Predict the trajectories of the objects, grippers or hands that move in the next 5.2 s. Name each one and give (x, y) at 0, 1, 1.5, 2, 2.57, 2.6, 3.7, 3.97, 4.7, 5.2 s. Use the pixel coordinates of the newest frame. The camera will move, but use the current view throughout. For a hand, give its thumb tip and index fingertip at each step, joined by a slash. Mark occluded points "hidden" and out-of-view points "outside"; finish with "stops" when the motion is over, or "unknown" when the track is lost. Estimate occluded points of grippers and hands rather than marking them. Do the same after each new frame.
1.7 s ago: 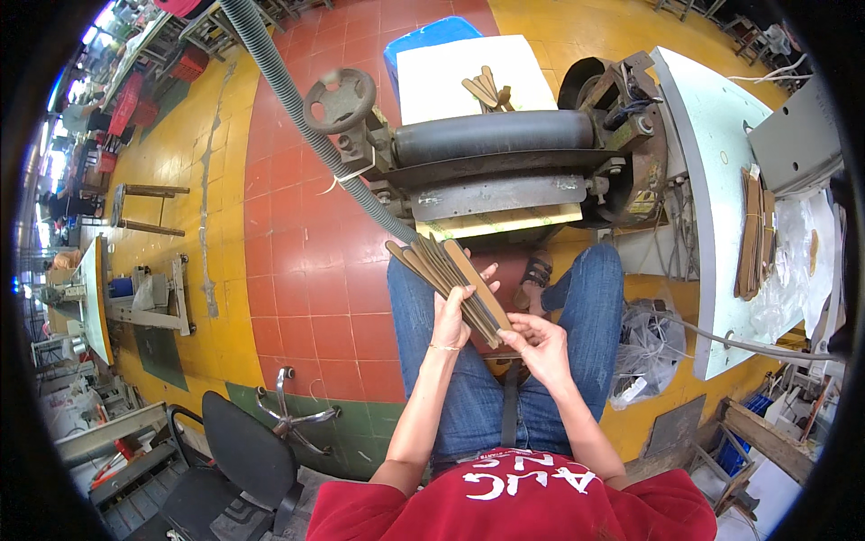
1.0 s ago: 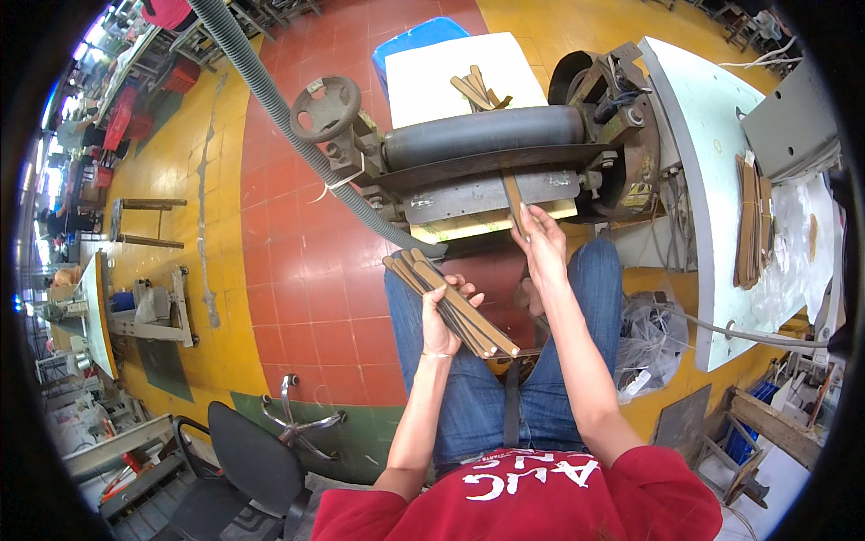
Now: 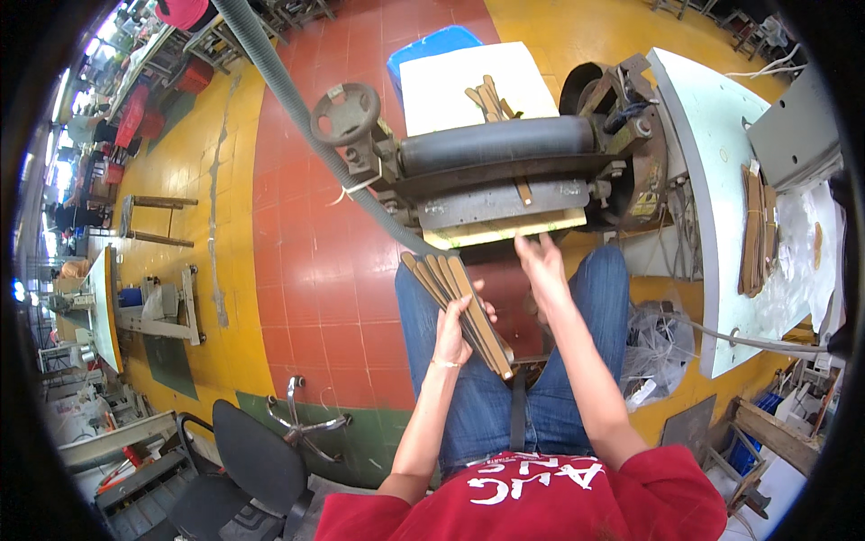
bunch of brown leather strips: (457, 306) (474, 310) (475, 310) (449, 316) (458, 384) (458, 387) (468, 398) (476, 391) (461, 392) (480, 394)
curved brown leather strip: hidden (488, 114) (482, 106) (528, 130) (510, 370) (510, 372) (535, 434) (526, 429) (520, 444) (519, 442)
left hand: (465, 296)/(478, 283) (482, 308)/(490, 302) (484, 309)/(490, 304) (486, 317)/(489, 295) (504, 375)/(503, 360) (504, 380)/(503, 363) (523, 408)/(525, 397) (517, 401)/(524, 388) (515, 406)/(515, 393) (521, 407)/(526, 400)
right hand: (519, 238)/(537, 233) (504, 126)/(514, 112) (491, 109)/(497, 94) (527, 134)/(530, 126) (560, 414)/(554, 391) (558, 421)/(552, 400) (557, 425)/(556, 416) (551, 426)/(551, 417) (555, 428)/(554, 417) (558, 420)/(555, 411)

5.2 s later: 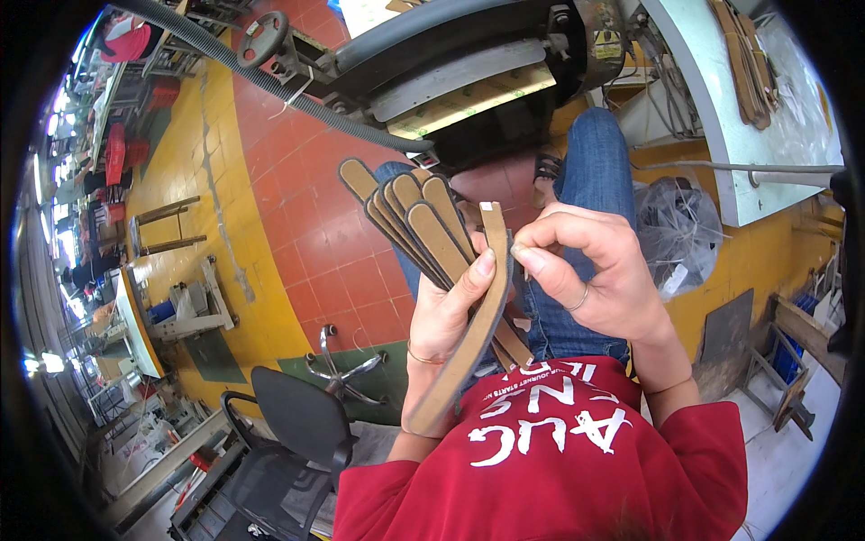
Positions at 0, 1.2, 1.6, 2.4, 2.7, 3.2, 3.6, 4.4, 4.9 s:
bunch of brown leather strips: (432, 250) (393, 253) (411, 240) (427, 251) (436, 260) (440, 261) (448, 270) (428, 262) (447, 242)
curved brown leather strip: (489, 304) (475, 243) (486, 218) (528, 213) (526, 204) (519, 190) (527, 192) (474, 203) (464, 19)
left hand: (485, 259)/(496, 253) (462, 238)/(453, 235) (465, 226)/(469, 222) (493, 248)/(494, 238) (507, 266)/(509, 259) (518, 263)/(517, 256) (518, 275)/(516, 269) (505, 264)/(505, 256) (445, 230)/(485, 213)
right hand: (527, 261)/(523, 254) (507, 293)/(505, 282) (500, 292)/(502, 281) (524, 235)/(515, 227) (533, 227)/(525, 231) (528, 219)/(513, 231) (529, 200)/(516, 205) (526, 229)/(505, 260) (457, 47)/(479, 70)

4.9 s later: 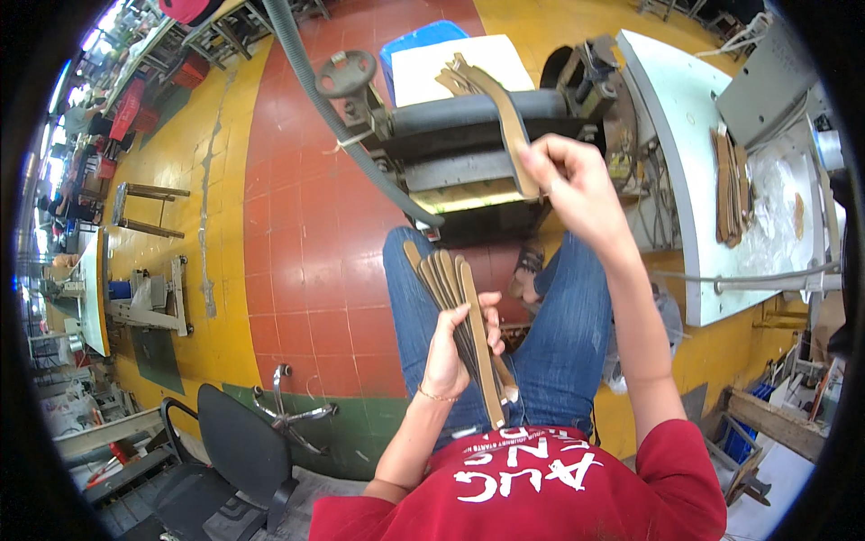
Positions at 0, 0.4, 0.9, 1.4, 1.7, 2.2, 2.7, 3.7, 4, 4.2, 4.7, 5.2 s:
bunch of brown leather strips: (459, 314) (419, 297) (435, 298) (449, 309) (461, 306) (463, 302) (425, 305) (421, 275) (428, 264) (450, 237) (457, 271) (461, 253)
curved brown leather strip: (506, 115) (470, 93) (432, 73) stops
brown leather strip: hidden hidden (475, 307) (504, 313) (507, 317) (497, 326) (478, 294) (455, 259) (469, 245) (491, 224) (504, 160) hidden
left hand: (462, 303)/(497, 295) (429, 290)/(446, 265) (458, 299)/(474, 266) (490, 316)/(486, 302) (488, 319)/(499, 309) (477, 331)/(485, 326) (459, 303)/(461, 289) (448, 270)/(441, 255) (463, 253)/(453, 250) (481, 228)/(476, 225) (450, 253)/(474, 244) (473, 237)/(481, 224)
right hand: (522, 154)/(529, 176) (470, 169)/(479, 161) (490, 318)/(498, 307) (530, 329)/(522, 321) (531, 334)/(529, 327) (522, 344)/(523, 337) (504, 335)/(512, 301) (485, 277)/(489, 276) (496, 276)/(495, 278) (516, 267)/(507, 274) (509, 196)/(509, 206) (501, 272)/(506, 271)

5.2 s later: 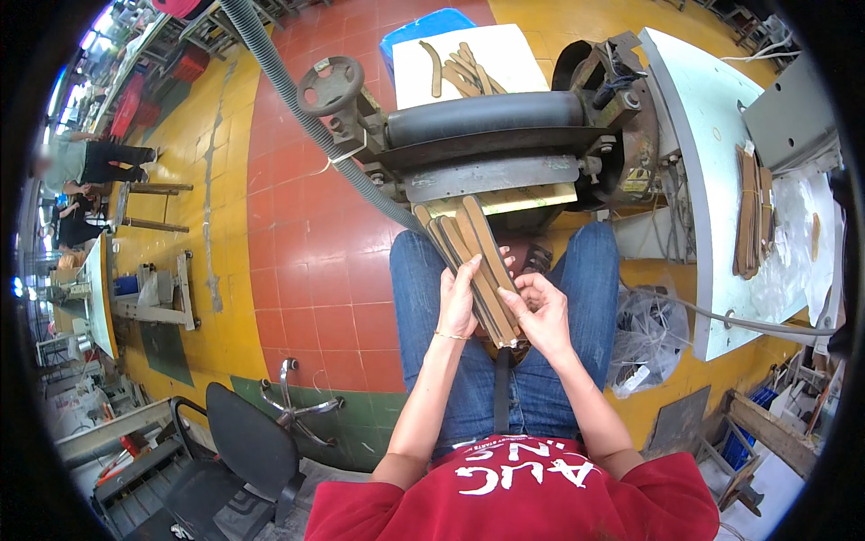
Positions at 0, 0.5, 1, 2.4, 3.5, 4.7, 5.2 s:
bunch of brown leather strips: (464, 270) (445, 274) (451, 269) (457, 273) (474, 307) (458, 270) (447, 255)
brown leather strip: (491, 257) (515, 206) hidden hidden hidden hidden hidden
brown leather strip: hidden hidden (473, 256) (513, 176) hidden hidden hidden
left hand: (476, 256)/(485, 239) (441, 252)/(456, 238) (464, 252)/(474, 240) (466, 247)/(471, 239) (476, 294)/(502, 297) (432, 242)/(462, 230) (447, 234)/(459, 223)
right hand: (505, 292)/(511, 290) (527, 221)/(523, 223) (494, 295)/(496, 290) (522, 188)/(520, 188) (487, 75)/(490, 77) (527, 244)/(523, 258) (494, 276)/(497, 266)

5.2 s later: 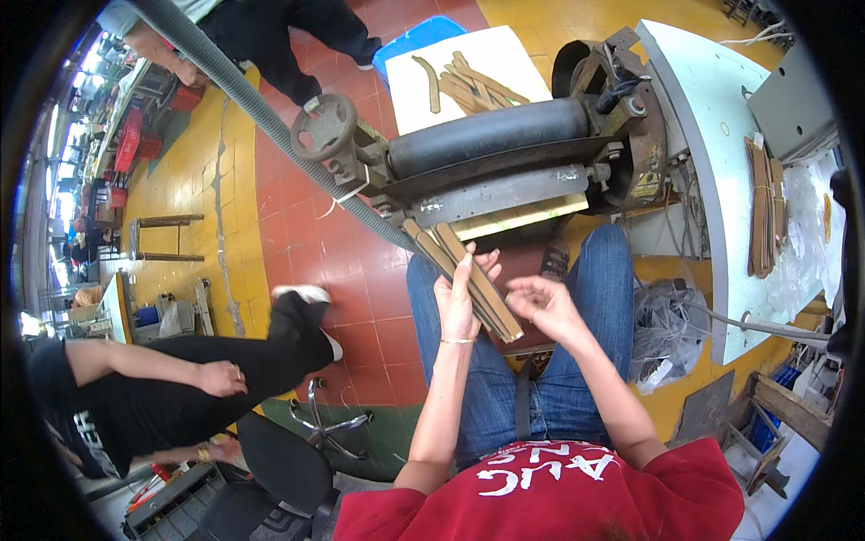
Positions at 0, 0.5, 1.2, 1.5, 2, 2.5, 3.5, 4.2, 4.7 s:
bunch of brown leather strips: (462, 279) (464, 272) (460, 271) (464, 279) (456, 271) (465, 274) (472, 279) (494, 294) (481, 280)
brown leather strip: hidden hidden (483, 267) (526, 230) hidden hidden hidden hidden hidden
brown leather strip: hidden hidden hidden hidden hidden hidden (493, 275) (505, 273) (501, 254)
left hand: (460, 258)/(472, 244) (445, 256)/(464, 238) (476, 255)/(477, 242) (449, 260)/(463, 242) (469, 258)/(473, 247) (468, 257)/(484, 250) (470, 263)/(478, 245) (491, 270)/(500, 248) (507, 267)/(509, 263)
right hand: (510, 294)/(512, 283) (541, 267)/(538, 270) (510, 303)/(518, 299) (544, 262)/(543, 268) (507, 301)/(510, 285) (510, 296)/(512, 290) (530, 295)/(528, 287) (561, 278)/(560, 272) (535, 296)/(533, 275)

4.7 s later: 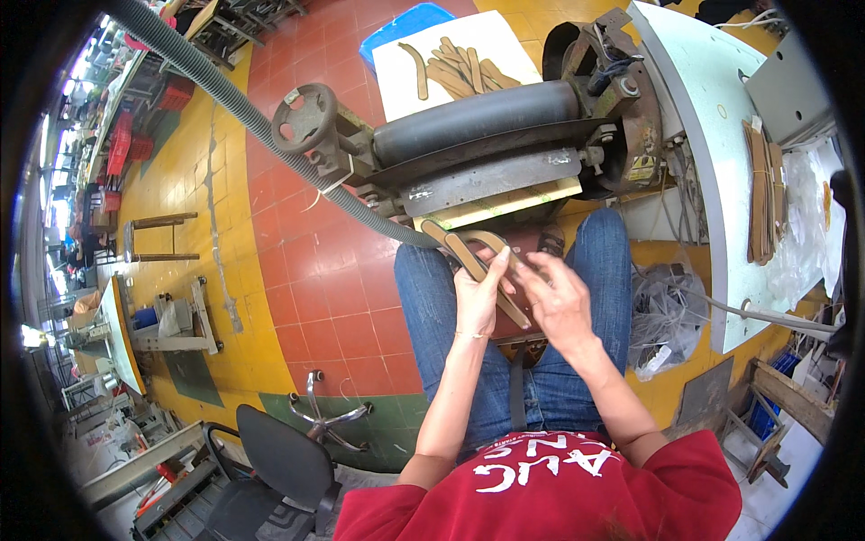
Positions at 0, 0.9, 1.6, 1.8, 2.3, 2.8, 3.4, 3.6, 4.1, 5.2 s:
bunch of brown leather strips: (473, 268) (481, 286) (483, 276) (470, 280) (488, 290) hidden hidden hidden hidden hidden
brown leather strip: (492, 241) (511, 210) hidden hidden hidden hidden hidden hidden hidden hidden
brown leather strip: hidden hidden (486, 248) (528, 203) (515, 215) hidden hidden hidden hidden hidden
brown leather strip: hidden hidden hidden hidden hidden (479, 265) (509, 171) hidden hidden hidden
left hand: (499, 255)/(502, 251) (484, 262)/(482, 249) (486, 257)/(483, 236) (468, 257)/(467, 238) (472, 263)/(485, 246) (463, 245)/(480, 225) (481, 284)/(481, 271) (481, 280)/(482, 269) (497, 275)/(502, 266) (498, 278)/(503, 269)
right hand: (529, 284)/(526, 262) (526, 251)/(519, 250) (537, 263)/(537, 254) (551, 244)/(545, 244) (539, 258)/(530, 255) (514, 303)/(508, 306) (524, 217)/(521, 204) (528, 253)/(527, 239) (446, 61)/(475, 40) (398, 82)/(441, 39)

